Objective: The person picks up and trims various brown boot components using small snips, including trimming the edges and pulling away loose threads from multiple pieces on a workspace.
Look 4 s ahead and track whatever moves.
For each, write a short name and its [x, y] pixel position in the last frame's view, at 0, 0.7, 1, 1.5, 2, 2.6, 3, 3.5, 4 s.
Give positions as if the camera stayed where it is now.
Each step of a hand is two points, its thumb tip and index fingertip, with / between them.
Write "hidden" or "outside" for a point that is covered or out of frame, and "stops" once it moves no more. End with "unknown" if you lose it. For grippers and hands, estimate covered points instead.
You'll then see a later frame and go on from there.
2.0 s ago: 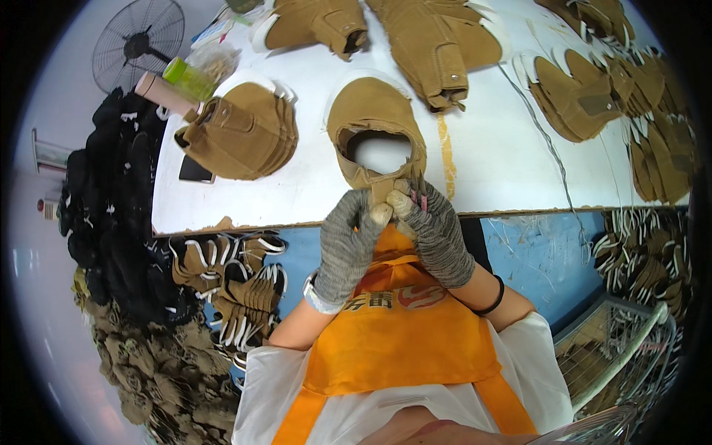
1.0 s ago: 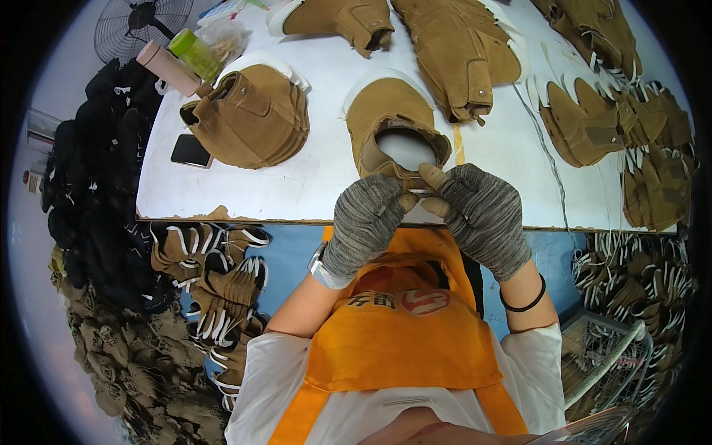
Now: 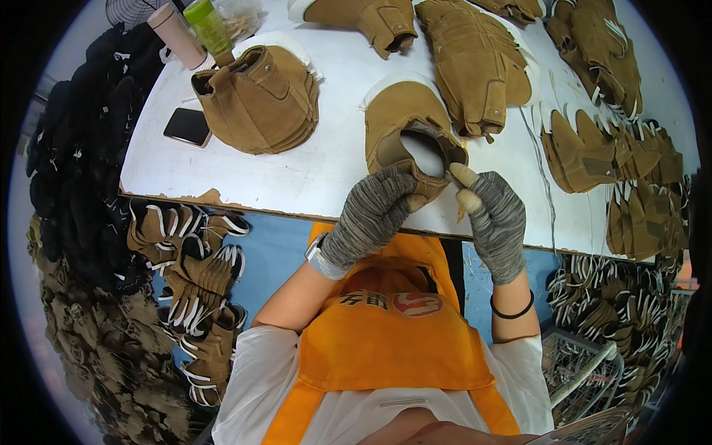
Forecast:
brown boot upper with white toe edge: [409, 128] [411, 128] [412, 128] [418, 129] [429, 130] [391, 135] [406, 111] [407, 137] [412, 125]
pink-handled thread snips: [452, 179] [431, 189] [435, 196] [440, 207] [497, 177] [460, 178] [469, 152] [455, 175] [446, 199]
left hand: [416, 203]/[415, 185] [422, 204]/[422, 189] [420, 204]/[418, 190] [409, 199]/[408, 185] [399, 193]/[402, 183] [274, 176]/[290, 193] [288, 189]/[308, 186] [388, 193]/[374, 157] [403, 200]/[391, 172]
right hand: [456, 197]/[454, 172] [442, 204]/[435, 174] [450, 200]/[444, 171] [454, 195]/[455, 178] [488, 170]/[481, 162] [434, 183]/[433, 161] [440, 153]/[430, 134] [434, 168]/[433, 150] [441, 185]/[441, 164]

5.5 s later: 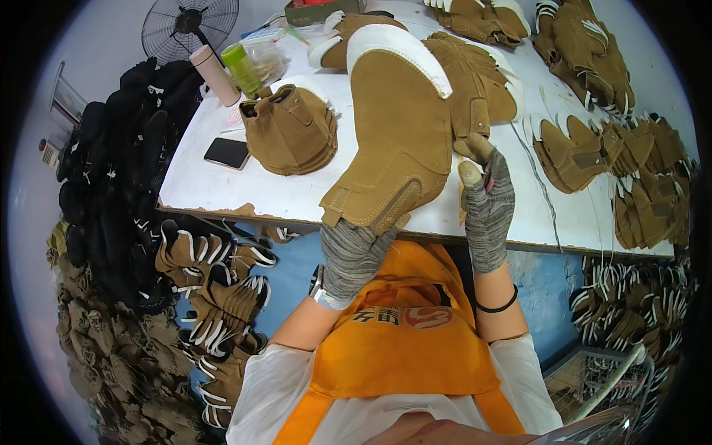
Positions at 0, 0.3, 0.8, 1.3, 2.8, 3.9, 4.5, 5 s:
brown boot upper with white toe edge: [392, 139] [418, 138] [291, 82] [312, 119] [304, 106] [310, 104] stops
pink-handled thread snips: [487, 178] [482, 155] [416, 122] [364, 102] hidden [520, 124] [525, 186] [459, 186]
stack of nested brown boot uppers: [290, 130] [290, 130] [290, 130] [314, 146] [317, 125] [323, 134] stops
brown boot upper with white stitched toe edge: hidden hidden hidden hidden [373, 46] [440, 68] [411, 126] [428, 130]
left hand: [406, 218]/[393, 189] [408, 270]/[406, 246] [217, 103]/[240, 90] [272, 125]/[276, 129] [267, 91]/[266, 86] [298, 90]/[275, 66] [421, 141]/[417, 139] [422, 143]/[419, 166]
right hand: [457, 166]/[465, 152] [471, 166]/[461, 153] [348, 75]/[343, 77] [360, 111]/[358, 113] [425, 77]/[429, 67] [519, 116]/[502, 103] [498, 178]/[505, 156] [449, 178]/[451, 162]

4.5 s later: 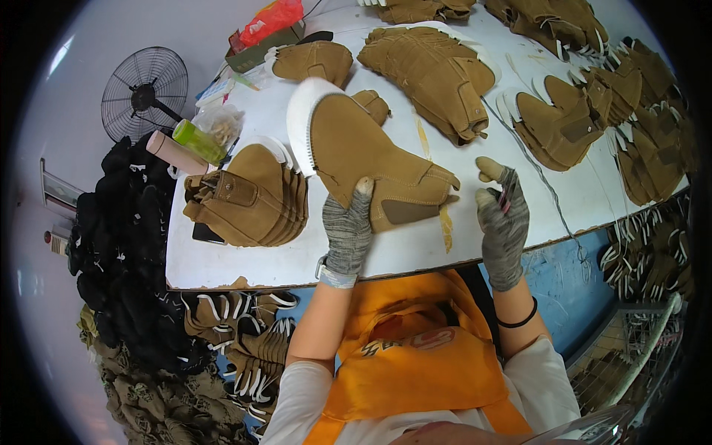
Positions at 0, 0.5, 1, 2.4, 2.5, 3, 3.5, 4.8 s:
pink-handled thread snips: [504, 198] [429, 218] [466, 180] [430, 236] [424, 236] [412, 235] [545, 188] [426, 202]
brown boot upper with white stitched toe edge: [365, 161] [382, 161] [378, 179] [382, 190] [384, 187] [391, 185] [399, 191] [398, 187]
left hand: [373, 184]/[373, 178] [371, 191]/[383, 207] [361, 202]/[379, 215] [400, 230]/[400, 220] [399, 225]/[402, 218] [387, 214]/[395, 207] [391, 219]/[384, 195] [394, 214]/[385, 193]
right hand: [471, 198]/[473, 170] [417, 212]/[413, 196] [439, 182]/[445, 177] [436, 227]/[430, 213] [436, 228]/[428, 215] [425, 223]/[427, 210] [529, 181]/[533, 183] [428, 211]/[433, 193]

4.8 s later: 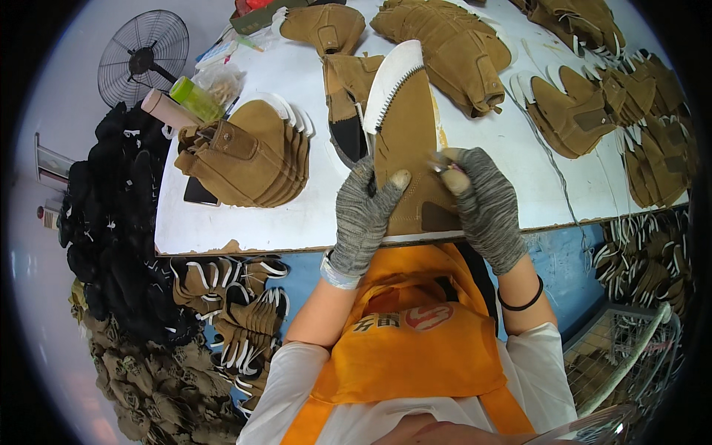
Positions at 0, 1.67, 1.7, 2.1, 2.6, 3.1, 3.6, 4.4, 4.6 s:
pink-handled thread snips: [441, 166] [505, 158] [505, 160] [482, 165] [453, 159] [428, 220] [426, 219] [437, 204] [423, 204]
brown boot upper with white stitched toe edge: [408, 150] [412, 155] [412, 153] [400, 165] [374, 170] [376, 168] [375, 157] [373, 164] [376, 168]
left hand: [405, 176]/[395, 155] [394, 189]/[394, 163] [391, 190]/[392, 163] [337, 184]/[353, 153] [373, 199]/[381, 161] [375, 183]/[383, 164] [380, 176]/[387, 147] [388, 193]/[371, 163] [399, 201]/[374, 168]
right hand: [443, 174]/[448, 158] [481, 161]/[484, 155] [486, 164]/[484, 160] [463, 171]/[447, 164] [423, 156]/[425, 155] [427, 196]/[414, 181] [430, 197]/[427, 182] [447, 187]/[435, 170] [434, 197]/[426, 183]

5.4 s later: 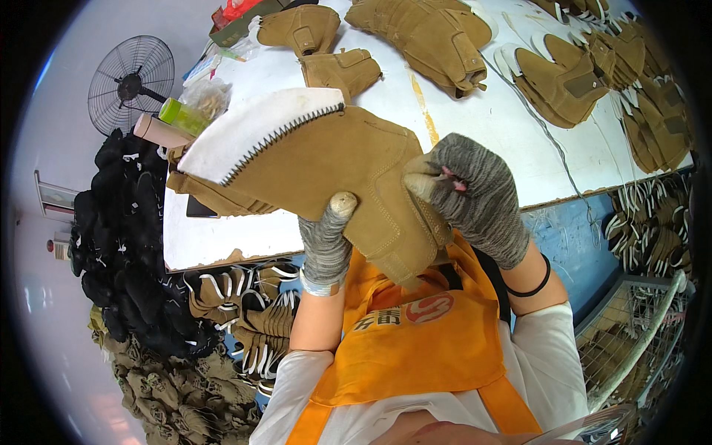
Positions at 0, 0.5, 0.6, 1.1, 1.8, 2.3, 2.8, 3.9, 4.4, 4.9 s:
pink-handled thread snips: [451, 178] [408, 188] [410, 186] [440, 187] [402, 223] [467, 157] [430, 154] [440, 165] [442, 158] [442, 153]
brown boot upper with white stitched toe edge: [339, 172] [339, 181] [338, 181] [337, 175] [334, 181] [340, 188] [345, 188] [343, 188] [347, 180] [346, 177]
left hand: [344, 201]/[341, 163] [369, 204]/[341, 174] [363, 206]/[338, 175] [327, 207]/[332, 166] [358, 214]/[339, 169] [311, 211]/[339, 167] [315, 211]/[351, 169] [317, 216]/[344, 178] [327, 201]/[348, 165] [330, 206]/[347, 169]
right hand: [422, 184]/[432, 172] [395, 204]/[406, 180] [394, 206]/[406, 178] [408, 207]/[416, 176] [408, 221]/[396, 191] [426, 173]/[421, 145] [410, 184]/[393, 167] [414, 198]/[402, 175] [412, 192]/[406, 171] [412, 174]/[405, 177]

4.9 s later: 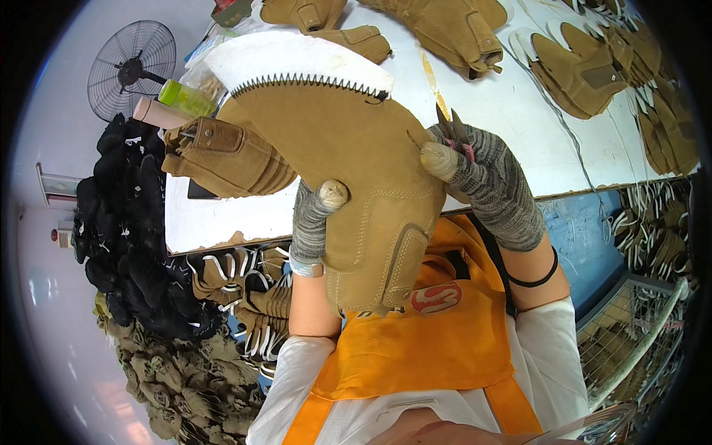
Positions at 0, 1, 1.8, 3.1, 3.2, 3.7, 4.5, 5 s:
pink-handled thread snips: [456, 136] [411, 165] [408, 169] [405, 190] [405, 190] [435, 191] [450, 152] [505, 111]
brown boot upper with white stitched toe edge: [350, 158] [346, 154] [355, 154] [356, 151] [353, 151] [362, 151] [353, 164] [408, 89]
left hand: [334, 190]/[353, 150] [332, 177]/[343, 141] [344, 173]/[377, 141] [350, 175]/[364, 142] [348, 176]/[365, 142] [353, 174]/[368, 144] [311, 160]/[356, 128] [354, 210]/[328, 179]
right hand: [424, 158]/[415, 160] [420, 183]/[415, 138] [432, 182]/[408, 149] [429, 196]/[402, 171] [426, 199]/[396, 173] [433, 192]/[410, 159] [429, 160]/[421, 146] [464, 118]/[458, 104]

